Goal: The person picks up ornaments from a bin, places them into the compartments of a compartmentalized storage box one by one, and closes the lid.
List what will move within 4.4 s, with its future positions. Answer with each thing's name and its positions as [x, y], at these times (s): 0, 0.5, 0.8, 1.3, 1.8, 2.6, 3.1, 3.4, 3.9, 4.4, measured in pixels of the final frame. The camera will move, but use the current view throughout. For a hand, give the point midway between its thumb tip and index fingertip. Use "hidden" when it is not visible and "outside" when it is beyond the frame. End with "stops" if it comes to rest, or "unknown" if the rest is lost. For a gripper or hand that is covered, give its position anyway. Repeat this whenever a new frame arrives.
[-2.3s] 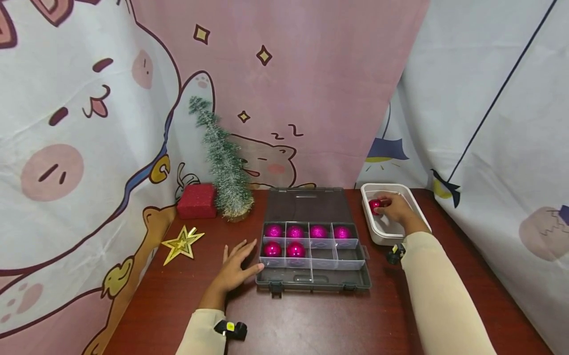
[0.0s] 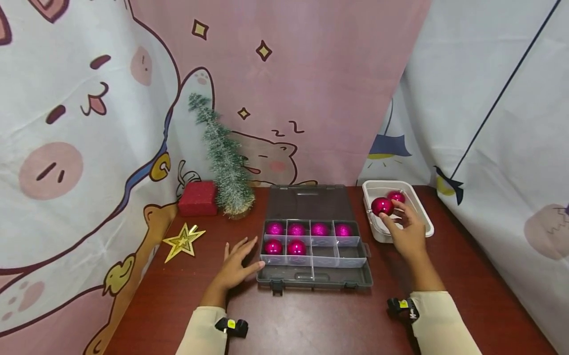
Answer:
shiny pink ball ornament: [381, 207] [357, 218] [347, 225] [337, 233] [329, 238] [326, 242] [325, 243] [324, 248] stops
right hand: [394, 208] [366, 219] [356, 226] [346, 234] [338, 240] [336, 244] [335, 245] [335, 246] [336, 247] [340, 242]

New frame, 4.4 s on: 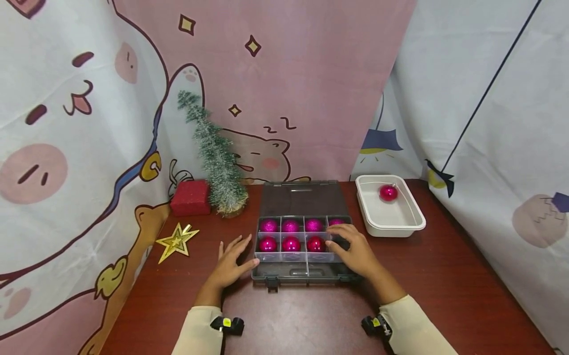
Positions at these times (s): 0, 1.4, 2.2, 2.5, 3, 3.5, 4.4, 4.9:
shiny pink ball ornament: [389, 192] [389, 192] [389, 192] [388, 191] [388, 192] [382, 194] [370, 194] [368, 195]
right hand: [334, 238] [377, 202] [387, 191] [388, 190] [390, 192] [387, 193] [386, 191] [381, 192]

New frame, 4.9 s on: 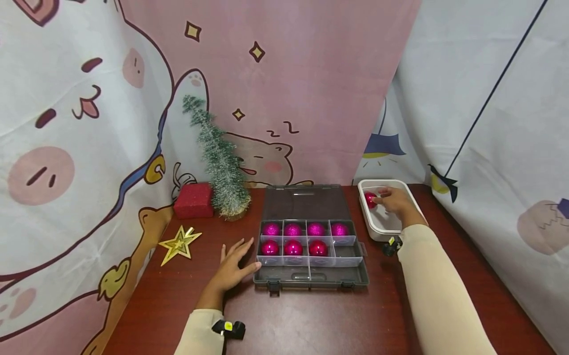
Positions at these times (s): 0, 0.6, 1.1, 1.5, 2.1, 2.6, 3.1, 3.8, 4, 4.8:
shiny pink ball ornament: [371, 199] [371, 199] [371, 199] [378, 196] [382, 192] [379, 197] [376, 203] [368, 213] [367, 217] [356, 232]
right hand: [383, 196] [378, 196] [380, 198] [387, 194] [388, 189] [387, 194] [385, 200] [378, 212] [376, 216] [365, 231]

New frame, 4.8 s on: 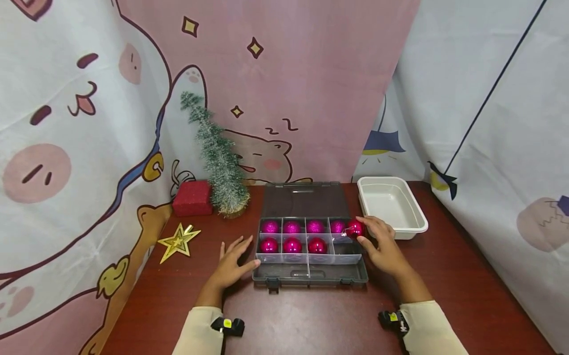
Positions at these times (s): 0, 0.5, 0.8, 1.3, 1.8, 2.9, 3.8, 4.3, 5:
shiny pink ball ornament: [355, 230] [350, 235] [349, 238] [346, 241] [345, 242] [341, 246] stops
right hand: [364, 229] [359, 237] [359, 239] [357, 242] [356, 242] [354, 242] [354, 223] stops

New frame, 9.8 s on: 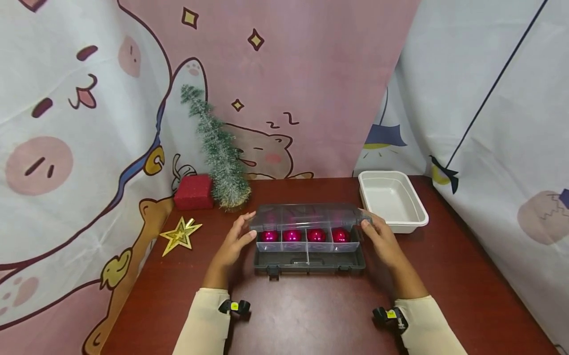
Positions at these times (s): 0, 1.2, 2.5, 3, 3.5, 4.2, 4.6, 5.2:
left hand: [261, 223] [269, 249] [275, 259] stops
right hand: [366, 216] [357, 258] [355, 263] [354, 264] [353, 265] [351, 262] stops

